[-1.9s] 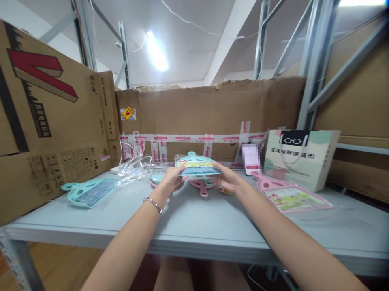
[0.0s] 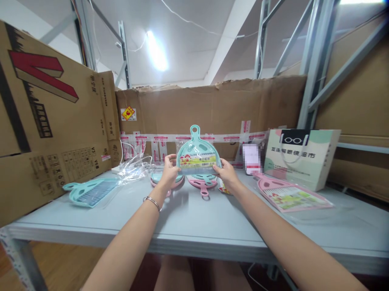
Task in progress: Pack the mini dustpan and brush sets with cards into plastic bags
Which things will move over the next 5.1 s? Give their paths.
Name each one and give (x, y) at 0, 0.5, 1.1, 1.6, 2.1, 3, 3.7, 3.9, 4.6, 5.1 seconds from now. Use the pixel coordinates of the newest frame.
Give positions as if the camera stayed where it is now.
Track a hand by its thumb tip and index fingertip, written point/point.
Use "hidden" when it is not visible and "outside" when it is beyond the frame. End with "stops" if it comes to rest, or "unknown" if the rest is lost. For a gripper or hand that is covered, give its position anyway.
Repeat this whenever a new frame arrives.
bagged teal dustpan and brush set: (198, 156) (232, 156) (283, 188) (286, 189) stops
teal dustpan: (158, 178) (158, 178) (158, 178) (173, 176) (194, 172) (177, 154) (188, 164) (198, 176) (202, 183) (200, 181)
teal brush: (202, 178) (202, 178) (202, 178) (202, 178) (202, 178) (200, 176) (213, 175) (205, 174) (202, 181) (200, 180)
left hand: (180, 170)/(175, 156) (186, 156)/(185, 158) (141, 153)/(142, 149) (169, 183)/(171, 182) (173, 162)/(180, 165) (162, 153)/(162, 149) (178, 158)/(181, 149) (192, 162)/(198, 157) (199, 168)/(201, 166) (197, 166)/(200, 164)
right hand: (211, 166)/(213, 161) (249, 162)/(250, 161) (295, 186)/(304, 187) (247, 158)/(246, 155) (215, 156)/(215, 158) (213, 184)/(202, 181) (215, 147)/(219, 150) (198, 148)/(202, 149) (199, 161)/(198, 153) (199, 162)/(199, 157)

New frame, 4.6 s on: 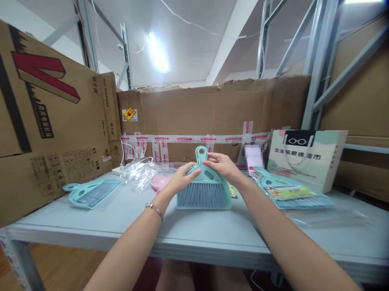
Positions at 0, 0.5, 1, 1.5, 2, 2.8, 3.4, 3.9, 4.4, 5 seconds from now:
teal dustpan: (204, 185) (202, 183) (206, 176) (207, 172) (204, 175) (187, 161) (187, 163) (193, 170) (193, 170) (196, 173)
teal brush: (204, 183) (202, 182) (206, 174) (208, 172) (204, 173) (187, 161) (187, 163) (190, 169) (192, 170) (194, 171)
yellow-green printed card: (233, 191) (233, 191) (233, 191) (233, 191) (233, 191) (233, 191) (225, 177) (195, 172) hidden (195, 184)
left hand: (201, 170)/(203, 167) (199, 167)/(201, 165) (163, 171)/(161, 170) (162, 169)/(162, 169) (190, 164)/(192, 163) (177, 157)/(177, 157) (178, 159)/(177, 158) (187, 162)/(185, 164) (184, 162)/(183, 163) (193, 165)/(192, 167)
right hand: (201, 162)/(199, 154) (201, 164)/(200, 158) (209, 163)/(209, 163) (209, 160)/(210, 162) (208, 159)/(207, 161) (226, 191)/(229, 178) (224, 167)/(226, 162) (199, 167)/(200, 168) (210, 160)/(212, 164) (200, 179)/(206, 180)

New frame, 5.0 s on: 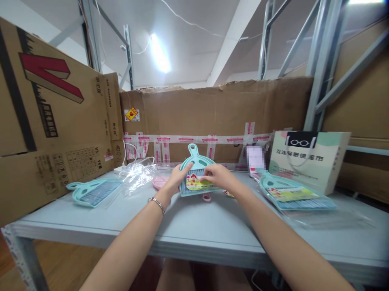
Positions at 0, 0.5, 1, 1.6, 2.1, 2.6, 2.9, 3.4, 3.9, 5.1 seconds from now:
teal dustpan: (198, 173) (194, 160) (205, 162) (201, 173) (199, 167) (202, 161) (201, 163) (197, 168) (196, 164) hidden
teal brush: (197, 171) (193, 159) (204, 160) (199, 171) (198, 164) (200, 160) (200, 162) (197, 167) (196, 162) hidden
yellow-green printed card: (199, 183) (200, 166) (208, 165) (209, 169) (211, 165) (206, 165) (203, 168) (200, 167) (200, 164) hidden
clear plastic bag: (139, 178) (139, 178) (138, 177) (176, 157) (191, 158) (196, 154) (197, 157) (197, 165) (196, 161) hidden
left hand: (195, 165)/(194, 167) (192, 161)/(188, 155) (164, 174)/(155, 174) (174, 161)/(178, 153) (200, 174)/(207, 168) (198, 169)/(194, 160) (194, 169)/(191, 161) (188, 167)/(188, 167) (190, 171)/(188, 167) (183, 158)/(180, 150)
right hand: (202, 179)/(208, 180) (202, 162)/(203, 161) (207, 164)/(209, 160) (204, 170)/(204, 167) (203, 166)/(203, 163) (205, 163)/(207, 161) (212, 161)/(215, 164) (209, 168)/(207, 163) (208, 164)/(212, 166) unknown

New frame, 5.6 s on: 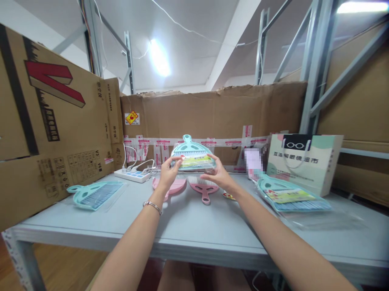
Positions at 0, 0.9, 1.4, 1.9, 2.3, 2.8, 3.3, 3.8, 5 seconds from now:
teal dustpan: (193, 156) (195, 161) (153, 154) (137, 173) (137, 179) stops
teal brush: (192, 154) (194, 159) (151, 154) (136, 172) (136, 178) stops
yellow-green printed card: (195, 162) (197, 169) (159, 154) (145, 170) (144, 178) stops
clear plastic bag: (193, 158) (196, 163) (158, 156) (141, 173) (140, 180) stops
pink dustpan: (175, 186) (175, 186) (175, 186) (175, 186) (172, 184) (206, 168) (196, 167) (169, 160) (165, 158)
pink brush: (204, 187) (204, 187) (204, 187) (204, 187) (204, 187) (204, 187) (204, 187) (201, 190) (192, 189)
left hand: (183, 161)/(183, 158) (186, 168)/(183, 162) (151, 161)/(148, 160) (145, 168)/(135, 166) (180, 186)/(180, 187) (184, 173)/(191, 177) (181, 161)/(179, 159) (160, 162)/(158, 156) (156, 160)/(153, 155)
right hand: (203, 173)/(209, 154) (212, 169)/(210, 163) (224, 180)/(224, 178) (223, 193)/(229, 183) (223, 191)/(228, 184) (217, 164)/(213, 169) (202, 170)/(201, 169) (207, 196)/(202, 197) (190, 194)/(186, 189)

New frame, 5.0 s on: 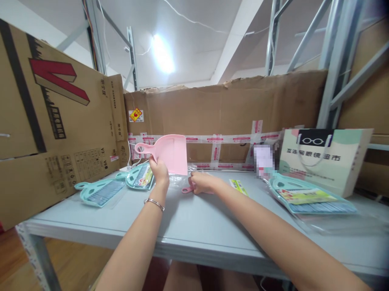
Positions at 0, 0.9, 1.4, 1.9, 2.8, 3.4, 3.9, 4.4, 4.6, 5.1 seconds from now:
pink dustpan: (170, 154) (167, 153) (176, 162) (199, 181) (204, 190) (201, 192) (199, 193) (199, 194) (201, 192) (197, 186)
pink brush: (198, 188) (203, 203) (202, 182) (204, 178) (203, 188) (200, 189) (198, 190) (198, 191) (200, 189) (197, 184)
left hand: (160, 158)/(158, 152) (158, 157)/(153, 152) (167, 158)/(167, 151) (196, 164)/(198, 165) (198, 166)/(196, 177) (199, 170)/(191, 179) (196, 168)/(190, 177) (196, 168)/(188, 178) (198, 173)/(195, 172) (192, 169)/(189, 167)
right hand: (196, 192)/(192, 188) (200, 212)/(187, 198) (192, 178)/(193, 171) (195, 152)/(202, 152) (194, 162)/(199, 169) (194, 167)/(196, 170) (190, 168)/(196, 174) (192, 168)/(193, 171) (198, 163)/(197, 165) (235, 193)/(240, 186)

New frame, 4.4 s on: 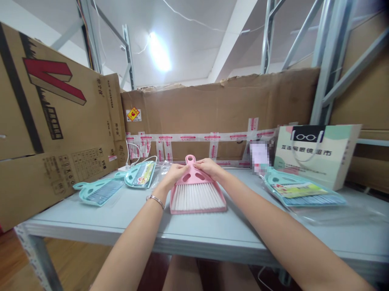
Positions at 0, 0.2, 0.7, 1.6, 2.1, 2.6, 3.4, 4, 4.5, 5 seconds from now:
pink dustpan: (196, 190) (199, 188) (195, 182) (194, 175) (194, 162) (214, 154) (212, 168) (199, 163) (199, 164) (200, 160)
pink brush: (196, 188) (198, 186) (195, 181) (193, 173) (193, 160) (213, 153) (209, 167) (198, 162) stops
yellow-green printed card: (233, 183) (233, 183) (237, 186) (211, 163) (201, 166) (219, 154) (220, 161) (206, 161) (205, 164) (204, 161)
clear plastic bag: (165, 170) (165, 170) (165, 170) (165, 170) (165, 170) (165, 170) (172, 174) (169, 156) (179, 153) (193, 150)
left hand: (194, 166)/(186, 175) (195, 170)/(193, 169) (190, 167)/(187, 165) (190, 161)/(190, 162) (196, 167)/(189, 154) unknown
right hand: (190, 166)/(191, 169) (196, 161)/(195, 163) (232, 189)/(237, 182) (208, 160)/(210, 158) (200, 162)/(214, 156) (217, 156)/(220, 153) (218, 163)/(214, 160) (206, 163)/(207, 160) (203, 164)/(204, 160) (205, 162)/(208, 159)

